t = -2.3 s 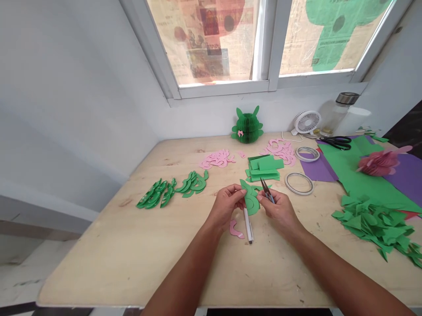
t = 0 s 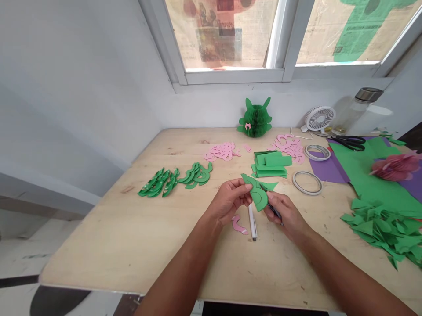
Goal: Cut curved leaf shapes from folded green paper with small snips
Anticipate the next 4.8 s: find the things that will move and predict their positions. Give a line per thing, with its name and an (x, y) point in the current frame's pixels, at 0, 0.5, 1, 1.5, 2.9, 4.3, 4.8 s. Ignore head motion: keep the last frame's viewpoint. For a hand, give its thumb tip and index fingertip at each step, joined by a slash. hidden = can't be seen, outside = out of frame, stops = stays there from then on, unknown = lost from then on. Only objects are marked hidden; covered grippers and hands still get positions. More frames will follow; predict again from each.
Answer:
small thread snips: (272, 207) (271, 208) (272, 209) hidden hidden (268, 199) (269, 199)
left hand: (253, 186)/(249, 192) (258, 189)/(252, 195) (260, 190)/(257, 196) stops

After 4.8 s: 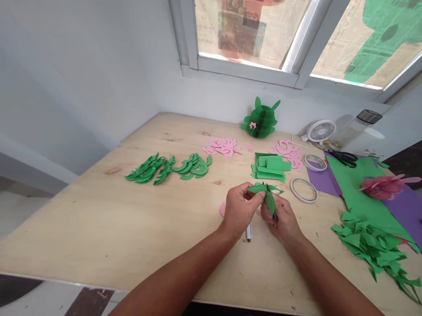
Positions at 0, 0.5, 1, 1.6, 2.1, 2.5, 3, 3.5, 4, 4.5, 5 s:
small thread snips: (271, 202) (272, 201) (273, 201) (272, 201) (271, 198) (270, 196) (268, 192) stops
right hand: (271, 195)/(269, 213) (269, 195)/(270, 214) (270, 196)/(270, 215) (270, 196)/(270, 216) (270, 194)/(269, 214) (266, 198)/(270, 214) (267, 197)/(270, 215) (266, 197)/(264, 211) (265, 198)/(262, 212) (264, 198)/(259, 209) (263, 198)/(259, 208)

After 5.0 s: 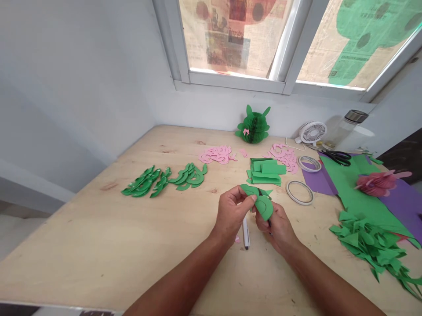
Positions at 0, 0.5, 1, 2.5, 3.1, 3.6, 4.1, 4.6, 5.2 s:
folded green paper piece: (261, 203) (258, 203) (257, 204) (255, 207) (255, 209) (250, 211) (247, 213) stops
small thread snips: (260, 195) (258, 195) (257, 196) (258, 201) (259, 202) (256, 205) (254, 206) (269, 205) (266, 202)
left hand: (258, 196)/(254, 202) (258, 193)/(256, 199) (258, 193)/(254, 200) (258, 194)/(255, 198) (259, 196)/(256, 199) (254, 198)/(254, 200) (252, 204)/(253, 204) (252, 206)/(252, 207) (257, 208)/(251, 210)
right hand: (258, 203)/(255, 214) (257, 203)/(253, 215) (257, 203)/(254, 215) (260, 201)/(260, 218) (260, 201)/(261, 219) (257, 202)/(261, 221) (255, 204)/(261, 222) (265, 199)/(258, 208) (256, 205)/(256, 210)

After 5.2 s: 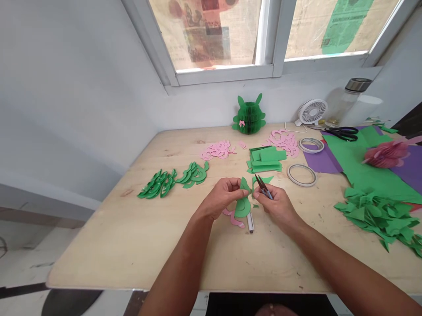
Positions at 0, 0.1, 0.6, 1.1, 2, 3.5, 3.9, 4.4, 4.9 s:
folded green paper piece: (243, 201) (243, 198) (242, 194) (244, 195) (245, 195) (243, 197) (246, 206) (250, 185) (245, 180)
small thread snips: (264, 187) (265, 185) (253, 189) (253, 190) (254, 190) (261, 188) (268, 182) (275, 180) (268, 184)
left hand: (253, 194)/(249, 196) (252, 190)/(248, 192) (248, 182)/(246, 187) (251, 184)/(248, 189) (252, 185)/(252, 187) (253, 187)/(251, 189) (260, 198)/(252, 203) (249, 184)/(244, 189) (246, 177)/(246, 182)
right hand: (253, 191)/(255, 196) (257, 188)/(256, 195) (257, 187)/(251, 203) (255, 187)/(252, 204) (257, 186)/(255, 203) (262, 182)/(255, 195) (258, 186)/(260, 191) (263, 183)/(267, 188) (256, 188)/(260, 193)

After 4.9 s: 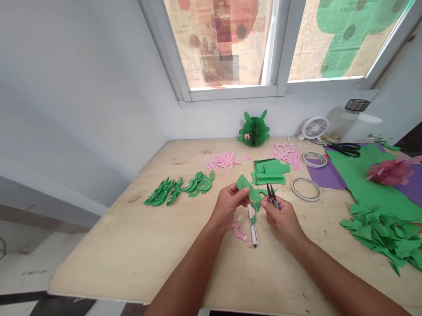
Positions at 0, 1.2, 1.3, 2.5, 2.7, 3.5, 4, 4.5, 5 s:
folded green paper piece: (250, 191) (261, 204) (260, 204) (260, 197) (260, 197) (261, 195) (262, 194) (255, 183) (247, 181)
small thread snips: (272, 197) (278, 191) (279, 191) (277, 193) (275, 193) (277, 194) (279, 192) (278, 194) (263, 196)
left hand: (251, 189)/(251, 193) (263, 202)/(258, 206) (263, 202)/(258, 206) (259, 197)/(256, 201) (259, 198)/(255, 202) (262, 195)/(256, 201) (259, 195)/(255, 200) (255, 185)/(251, 191) (247, 182)/(242, 187)
right hand: (260, 200)/(264, 205) (266, 195)/(270, 199) (267, 195)/(270, 198) (266, 195)/(268, 198) (264, 195)/(266, 200) (266, 195)/(267, 200) (268, 193)/(270, 199) (274, 188)/(269, 193) (261, 188)/(257, 202)

